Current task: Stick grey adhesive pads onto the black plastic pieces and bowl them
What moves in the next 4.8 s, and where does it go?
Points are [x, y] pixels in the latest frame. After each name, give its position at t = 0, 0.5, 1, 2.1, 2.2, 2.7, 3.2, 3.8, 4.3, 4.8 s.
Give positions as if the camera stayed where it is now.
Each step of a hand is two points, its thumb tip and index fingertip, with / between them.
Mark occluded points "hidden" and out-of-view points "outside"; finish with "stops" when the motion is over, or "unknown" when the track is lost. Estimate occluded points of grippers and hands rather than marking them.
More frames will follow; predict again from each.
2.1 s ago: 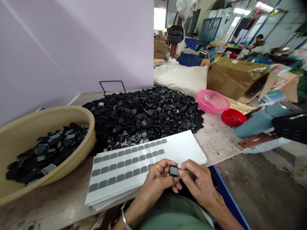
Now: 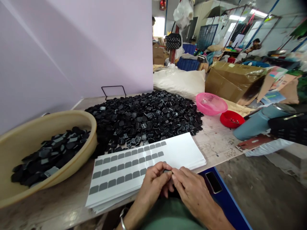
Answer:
small metal blade tool: [178, 153] [179, 144] hidden [177, 157] [174, 161] [174, 163] [174, 163] [175, 165] [173, 168] hidden
black plastic piece: hidden hidden hidden hidden [136, 137] [164, 165] [168, 167] [169, 168] [167, 169] [168, 171]
grey adhesive pad: [164, 143] [164, 143] hidden [173, 157] [169, 162] [169, 163] [169, 163] [169, 166] [167, 169] [168, 171]
left hand: [172, 170]/[172, 171] [162, 155]/[164, 157] [163, 159]/[170, 159] [140, 136]/[138, 137] [142, 137]/[142, 137] [167, 167]/[166, 157] [174, 173]/[170, 159] [174, 174]/[172, 162] [173, 176]/[172, 164] [167, 165]/[169, 166]
right hand: [176, 176]/[171, 176] [181, 145]/[181, 146] [169, 141]/[169, 144] [178, 156]/[176, 158] [176, 159]/[171, 159] [179, 164]/[173, 162] [179, 166]/[173, 162] [180, 168]/[173, 164] [180, 171]/[171, 167] [177, 172]/[170, 170]

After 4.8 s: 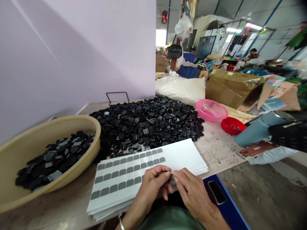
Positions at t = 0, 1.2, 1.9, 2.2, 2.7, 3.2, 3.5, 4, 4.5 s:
small metal blade tool: hidden [175, 166] [176, 166] [177, 172] [179, 195] [181, 194] [181, 176] [177, 179] hidden
black plastic piece: hidden hidden [122, 144] [151, 171] [169, 183] [171, 180] stops
grey adhesive pad: hidden [170, 167] [171, 166] [171, 172] [175, 200] [177, 199] [175, 177] [171, 179] [171, 180]
left hand: [170, 171]/[171, 172] [97, 135]/[95, 130] [129, 146]/[127, 144] [157, 158]/[154, 165] [176, 190]/[177, 178] [178, 189]/[178, 177] [178, 190]/[177, 176] [177, 187]/[177, 175] [169, 173]/[172, 175]
right hand: [180, 178]/[172, 176] [177, 167]/[175, 169] [177, 167]/[174, 168] [178, 172]/[174, 171] [183, 193]/[172, 182] [184, 193]/[173, 181] [186, 179]/[180, 176] [183, 182]/[174, 177] [180, 180]/[172, 179]

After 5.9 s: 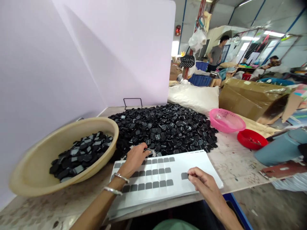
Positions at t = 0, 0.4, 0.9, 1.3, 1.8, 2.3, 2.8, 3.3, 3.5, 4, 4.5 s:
small metal blade tool: [189, 176] [187, 181] [189, 182] [191, 182] [194, 182] [185, 182] [185, 184] [182, 171] [181, 168] [179, 159] hidden
black plastic piece: hidden [158, 152] [175, 176] [180, 189] [178, 183] [179, 182] [179, 183] [178, 185] [176, 184] hidden hidden
grey adhesive pad: [184, 176] [182, 182] [178, 200] [183, 192] [189, 182] [179, 181] [179, 182] [178, 184] [176, 183] hidden hidden
left hand: [149, 150]/[148, 151] [160, 154]/[160, 153] [178, 180]/[183, 183] [184, 198]/[189, 196] [182, 189]/[180, 179] [184, 190]/[178, 178] [185, 190]/[178, 180] [186, 191]/[179, 182] [182, 182]/[179, 186] [169, 168]/[174, 172] [171, 169]/[174, 175]
right hand: [190, 175]/[188, 179] [187, 179]/[181, 172] [184, 196]/[178, 172] unknown

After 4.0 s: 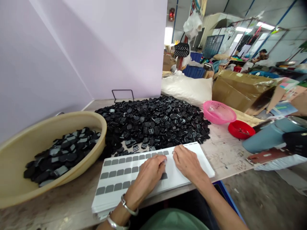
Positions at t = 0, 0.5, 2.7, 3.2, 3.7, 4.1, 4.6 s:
small metal blade tool: [174, 153] hidden [169, 178] [176, 171] [182, 166] [181, 174] [177, 174]
black plastic piece: hidden hidden hidden hidden [161, 160] [172, 175] [171, 174]
grey adhesive pad: [166, 153] [166, 153] [164, 177] [170, 171] [176, 165] [174, 173] [171, 174]
right hand: [177, 152]/[176, 155] [172, 150]/[171, 153] [171, 180]/[165, 174] unknown

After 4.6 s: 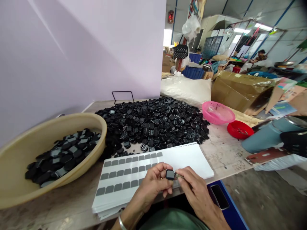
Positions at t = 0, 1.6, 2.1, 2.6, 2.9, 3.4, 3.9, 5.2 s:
stack of white sticker sheets: [153, 176] [153, 174] [152, 174] [155, 173] [156, 173] [161, 169] stops
small metal blade tool: [176, 174] [199, 154] [202, 155] [206, 155] [207, 156] [218, 153] [172, 161] [179, 173]
grey adhesive pad: hidden [163, 161] [163, 161] [163, 161] [163, 161] [163, 161] [163, 161] [175, 175]
left hand: [174, 182]/[173, 169] [113, 179]/[105, 171] [111, 191]/[106, 178] unknown
right hand: [182, 178]/[174, 173] [203, 157]/[199, 153] [206, 156]/[202, 153] [209, 160]/[205, 153] [210, 160]/[207, 153] [214, 154]/[216, 149] [175, 161]/[174, 164] [180, 171]/[174, 161]

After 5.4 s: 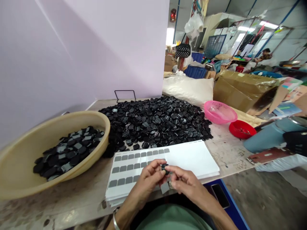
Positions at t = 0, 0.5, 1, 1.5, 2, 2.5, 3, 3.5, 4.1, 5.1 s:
small metal blade tool: [169, 183] [179, 171] [177, 171] [176, 174] [176, 171] [176, 169] [185, 169] [184, 165] [176, 188] [179, 172]
black plastic piece: [165, 167] [167, 173] [171, 172] [170, 174] [171, 175] [162, 161] hidden hidden hidden hidden
grey adhesive pad: [165, 188] [172, 172] [171, 170] [170, 173] [172, 174] hidden hidden hidden hidden hidden
grey adhesive pad: [168, 169] [168, 169] [168, 169] [168, 169] [168, 169] [168, 169] [181, 169] [180, 165] [172, 192] [173, 170]
left hand: [167, 170]/[166, 163] [176, 180]/[172, 169] [178, 179]/[175, 169] [180, 181]/[176, 170] [171, 169]/[173, 171] [168, 161]/[169, 164] [153, 150]/[155, 149] [145, 142]/[145, 144] [175, 180]/[176, 167] [177, 181]/[175, 170]
right hand: [174, 182]/[165, 168] [182, 174]/[175, 169] [181, 173]/[173, 170] [181, 175]/[173, 172] [181, 175]/[173, 173] [180, 170]/[179, 174] [184, 167]/[185, 172] [185, 165]/[182, 164] [179, 190]/[171, 174] [183, 176]/[175, 171]

